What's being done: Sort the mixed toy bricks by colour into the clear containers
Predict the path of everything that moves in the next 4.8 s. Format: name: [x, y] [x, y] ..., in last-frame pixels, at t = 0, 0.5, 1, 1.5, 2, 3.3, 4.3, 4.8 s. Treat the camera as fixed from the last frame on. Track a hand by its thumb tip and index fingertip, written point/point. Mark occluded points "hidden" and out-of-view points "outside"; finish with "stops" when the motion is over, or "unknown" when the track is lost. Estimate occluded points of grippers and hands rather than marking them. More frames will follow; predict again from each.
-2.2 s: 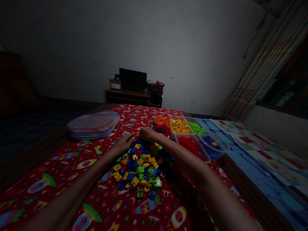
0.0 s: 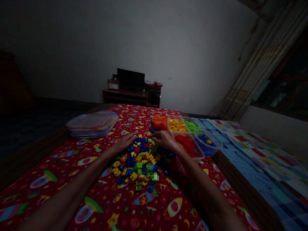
small yellow brick: [209, 141] [209, 141] [209, 141] [209, 141] [209, 141] [209, 141] [195, 125] [188, 115]
small blue brick: hidden hidden hidden hidden [150, 137] [206, 128] hidden hidden
left hand: [138, 135]/[139, 134] [140, 142]/[141, 139] [134, 151]/[137, 146] [140, 138]/[141, 135] [143, 142]/[146, 140] [137, 132]/[139, 131] [138, 132]/[140, 131] [134, 135]/[134, 133]
right hand: [154, 139]/[152, 141] [155, 144]/[150, 141] [147, 147]/[141, 143] [147, 140]/[142, 133] [149, 140]/[147, 137] [203, 130]/[203, 128] [211, 141]/[210, 140] [186, 115]/[186, 117]

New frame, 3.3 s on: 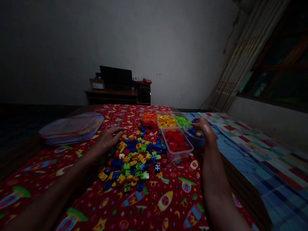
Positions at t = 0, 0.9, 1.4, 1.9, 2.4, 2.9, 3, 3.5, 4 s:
small yellow brick: [199, 133] [184, 119] [175, 110] hidden hidden hidden hidden hidden hidden
small yellow brick: hidden hidden hidden hidden hidden hidden hidden [128, 137] [134, 134]
left hand: [124, 132]/[126, 131] [125, 132]/[127, 131] [120, 135]/[122, 133] [127, 135]/[131, 135] [122, 149]/[123, 146] [132, 138]/[130, 144] [129, 139]/[130, 139] [131, 139]/[130, 137] [134, 133]/[134, 134]
right hand: [192, 124]/[192, 121] [200, 133]/[199, 133] [174, 110]/[174, 112] [139, 149]/[139, 152] [140, 145]/[139, 143] [138, 143]/[135, 137] [142, 140]/[139, 135] [165, 115]/[166, 111] [136, 137]/[135, 138]

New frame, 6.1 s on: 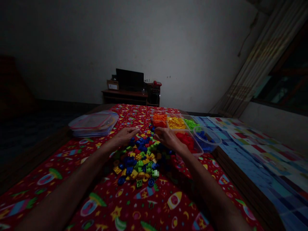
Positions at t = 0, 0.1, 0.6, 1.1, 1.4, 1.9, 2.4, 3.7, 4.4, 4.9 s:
pile of mixed toy bricks: [140, 160] [140, 160] [140, 160] [148, 152] [144, 161] stops
left hand: [142, 130]/[141, 135] [140, 130]/[139, 134] [137, 135]/[135, 132] [127, 147]/[132, 141] [140, 141]/[141, 138] [143, 142]/[146, 138] [145, 135]/[144, 135] [141, 145]/[146, 142] [137, 141]/[142, 138] [136, 140]/[140, 139]
right hand: [155, 135]/[154, 135] [165, 125]/[165, 126] [158, 136]/[156, 133] [134, 173]/[131, 168] [149, 146]/[149, 145] [148, 147]/[146, 143] [156, 139]/[149, 137] [202, 125]/[203, 124] [155, 144]/[149, 145] unknown

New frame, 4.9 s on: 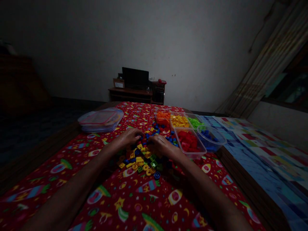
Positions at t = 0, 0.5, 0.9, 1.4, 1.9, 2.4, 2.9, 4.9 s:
small blue brick: hidden hidden [152, 141] [208, 121] hidden hidden hidden hidden
left hand: [139, 136]/[144, 136] [138, 135]/[142, 135] [138, 135]/[141, 136] [132, 138]/[135, 139] [136, 143]/[142, 143] [143, 142]/[146, 141] [140, 139]/[141, 141] [125, 145]/[127, 138]

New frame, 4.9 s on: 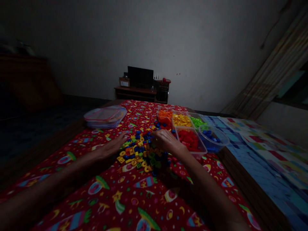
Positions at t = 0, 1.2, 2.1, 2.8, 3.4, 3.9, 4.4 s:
left hand: [126, 141]/[129, 135] [138, 144]/[140, 143] [141, 140]/[145, 131] [147, 134]/[147, 127] [133, 149]/[130, 150] [135, 150]/[131, 151] [135, 146]/[132, 148]
right hand: [152, 140]/[152, 140] [158, 133]/[159, 135] [161, 137]/[163, 138] [156, 131]/[152, 126] [151, 139]/[146, 138] [145, 137]/[147, 142] [140, 142]/[141, 144]

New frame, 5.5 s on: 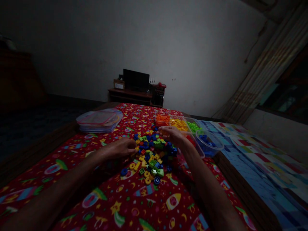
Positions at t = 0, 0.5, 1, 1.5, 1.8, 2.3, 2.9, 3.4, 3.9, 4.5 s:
pile of mixed toy bricks: [151, 156] [151, 156] [153, 149] [151, 155] [154, 154] [154, 154] [154, 154] [154, 154] [154, 154] [149, 145]
left hand: [137, 151]/[132, 154] [141, 146]/[141, 145] [138, 143]/[139, 136] [142, 144]/[145, 138] [141, 145]/[144, 140] [144, 146]/[147, 142] [154, 161]/[158, 155] [151, 162]/[155, 155] [149, 154]/[150, 155] [161, 177]/[163, 174]

